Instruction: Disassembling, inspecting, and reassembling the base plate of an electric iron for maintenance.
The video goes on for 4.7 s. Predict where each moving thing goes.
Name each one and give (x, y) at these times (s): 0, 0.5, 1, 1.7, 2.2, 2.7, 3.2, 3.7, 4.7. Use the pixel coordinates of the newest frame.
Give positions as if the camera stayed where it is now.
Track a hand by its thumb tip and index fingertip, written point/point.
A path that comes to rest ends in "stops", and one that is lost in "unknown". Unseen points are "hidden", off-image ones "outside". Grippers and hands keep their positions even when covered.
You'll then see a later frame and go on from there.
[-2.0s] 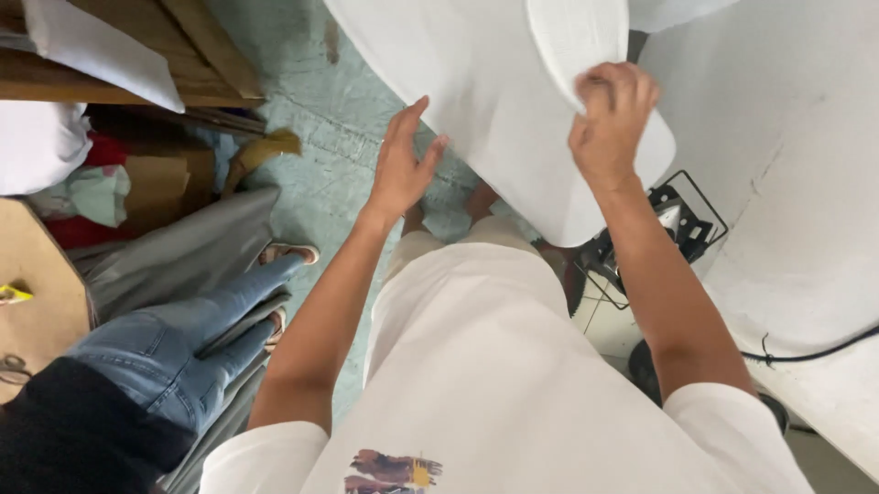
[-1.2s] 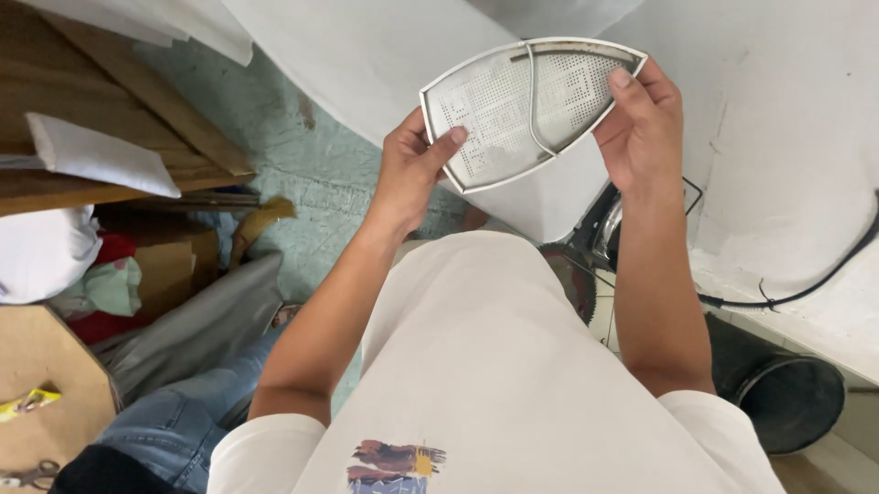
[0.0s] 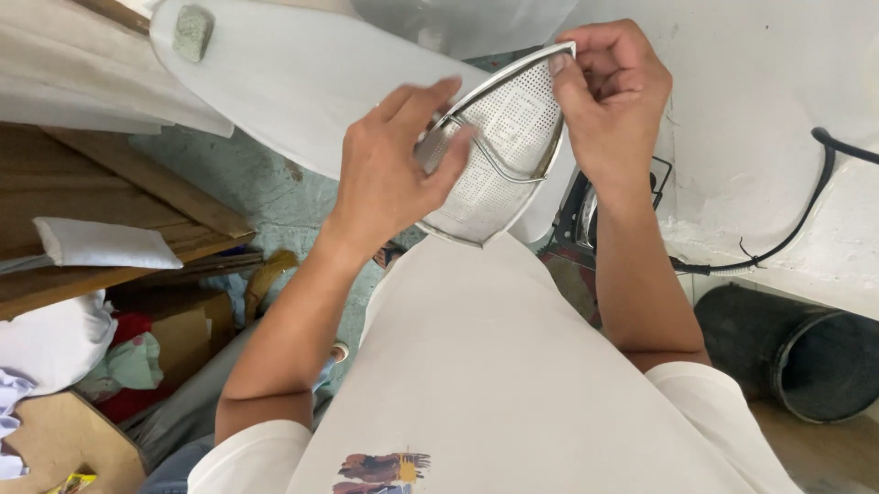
white perforated iron base plate cover: (501, 151) (491, 147) (446, 166) (452, 163) (444, 162) (440, 159) (435, 164) (426, 147) (431, 137)
black and chrome electric iron: (588, 217) (588, 217) (615, 205) (476, 193) (454, 161) (447, 154) (443, 157) (450, 159) (466, 160)
left hand: (462, 126)/(461, 86) (462, 93)/(467, 92) (415, 142)/(402, 149) (440, 162)/(435, 158) (422, 137)/(444, 100) (423, 125)/(431, 103) (421, 127)/(431, 106) (408, 154)/(418, 136) (440, 155)/(466, 172)
right hand: (557, 53)/(561, 50) (519, 72)/(528, 51) (628, 196)/(637, 199) (470, 175)/(495, 189) (443, 155)/(467, 170) (434, 146)/(459, 159) (432, 142)/(455, 154) (444, 182)/(463, 160) (484, 102)/(482, 143)

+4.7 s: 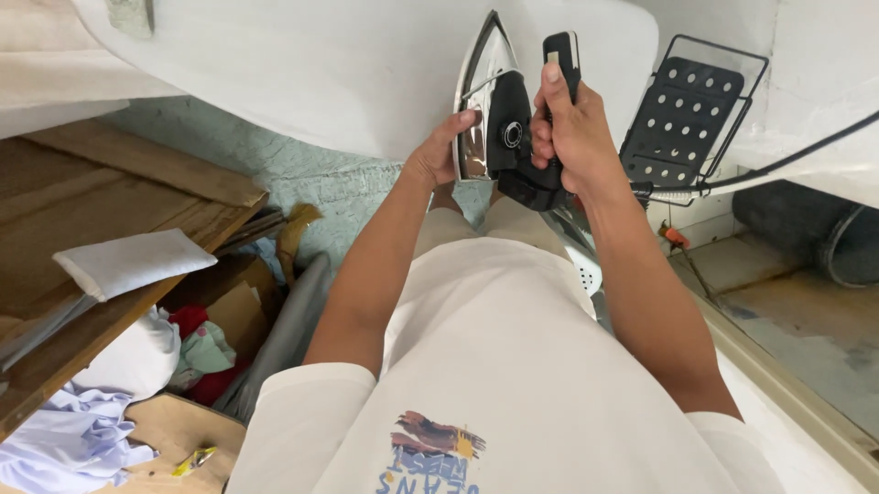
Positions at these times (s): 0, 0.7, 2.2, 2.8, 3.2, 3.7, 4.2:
white perforated iron base plate cover: (467, 99) (467, 100) (470, 108) (468, 94) (484, 93) (509, 105) (498, 108)
black and chrome electric iron: (514, 121) (497, 120) (499, 120) (495, 121) (503, 128) (518, 135) (538, 122)
left hand: (476, 113)/(505, 121) (436, 91)/(443, 89) (451, 68)/(455, 70) (438, 60)/(446, 66) (481, 81)/(475, 84) (491, 93)/(484, 106) (452, 61)/(469, 70)
right hand: (548, 61)/(541, 108) (487, 120)/(508, 132) (472, 117)/(499, 122) (469, 133)/(500, 122) (468, 155)/(508, 141) (477, 176)/(523, 161) (549, 78)/(545, 105)

